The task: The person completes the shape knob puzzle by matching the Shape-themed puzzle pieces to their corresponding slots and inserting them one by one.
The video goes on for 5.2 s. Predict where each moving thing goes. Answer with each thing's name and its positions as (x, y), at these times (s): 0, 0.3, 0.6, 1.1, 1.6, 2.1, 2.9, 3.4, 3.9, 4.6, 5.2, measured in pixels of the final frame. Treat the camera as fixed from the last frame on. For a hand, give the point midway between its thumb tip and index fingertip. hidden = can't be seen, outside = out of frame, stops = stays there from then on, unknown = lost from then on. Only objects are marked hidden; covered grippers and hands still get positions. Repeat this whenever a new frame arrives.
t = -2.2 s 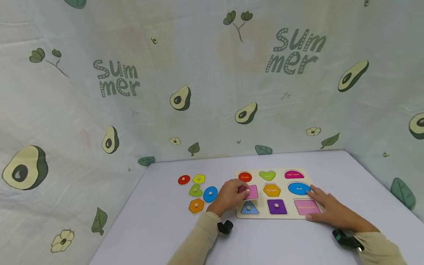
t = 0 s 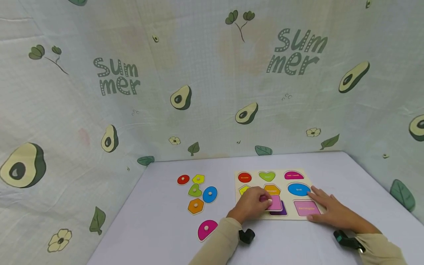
pink rectangle puzzle piece: (270, 203) (274, 202) (281, 202) (289, 204) (294, 205) (297, 206) (303, 207) (307, 207) stops
left hand: (275, 206) (279, 205) (287, 204) (295, 205) (300, 208) (303, 208) (310, 210) (314, 210) stops

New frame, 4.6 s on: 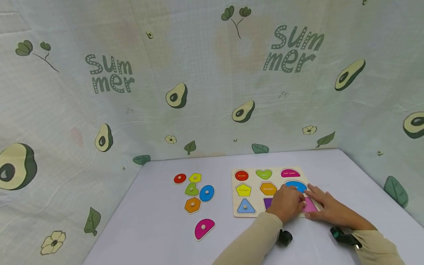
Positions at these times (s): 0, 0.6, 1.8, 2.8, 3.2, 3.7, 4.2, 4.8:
left hand: (311, 206) (311, 207) (303, 205) (262, 197) (240, 192) (222, 189) (203, 184) (196, 183)

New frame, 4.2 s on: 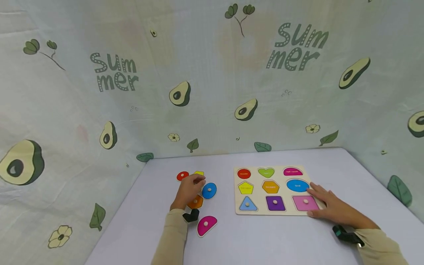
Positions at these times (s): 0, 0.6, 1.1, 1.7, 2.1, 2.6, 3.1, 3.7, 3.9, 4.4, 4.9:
left hand: (205, 182) (198, 181) (199, 176) (198, 177) (198, 178) (200, 177) (199, 173) (197, 176) (197, 176) (196, 175) (201, 175)

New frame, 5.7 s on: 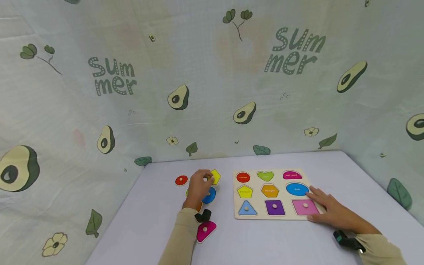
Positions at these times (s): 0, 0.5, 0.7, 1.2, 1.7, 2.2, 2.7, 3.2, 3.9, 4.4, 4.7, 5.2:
yellow pentagon puzzle piece: (214, 177) (222, 179) (225, 180) (233, 184) (236, 185) (238, 186) (240, 187) (242, 189) (243, 190) stops
left hand: (214, 179) (223, 182) (227, 183) (235, 186) (237, 188) (239, 188) (242, 189) (245, 190) (245, 192) stops

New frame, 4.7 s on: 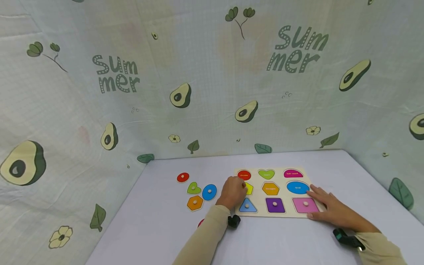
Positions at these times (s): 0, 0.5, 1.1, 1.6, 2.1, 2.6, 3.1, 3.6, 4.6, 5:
left hand: (248, 192) (249, 191) (249, 192) (250, 196) (249, 195) (247, 191) (234, 189) (214, 187) (210, 193) (211, 195)

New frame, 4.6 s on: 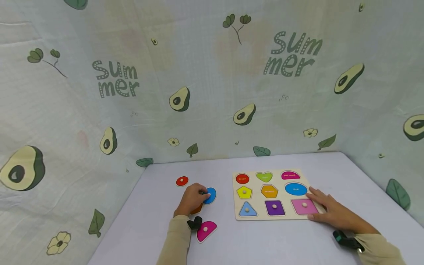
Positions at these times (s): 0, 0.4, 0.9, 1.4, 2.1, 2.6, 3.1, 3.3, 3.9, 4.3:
left hand: (210, 196) (210, 198) (211, 196) (212, 195) (212, 196) (203, 199) (192, 205) (194, 207) stops

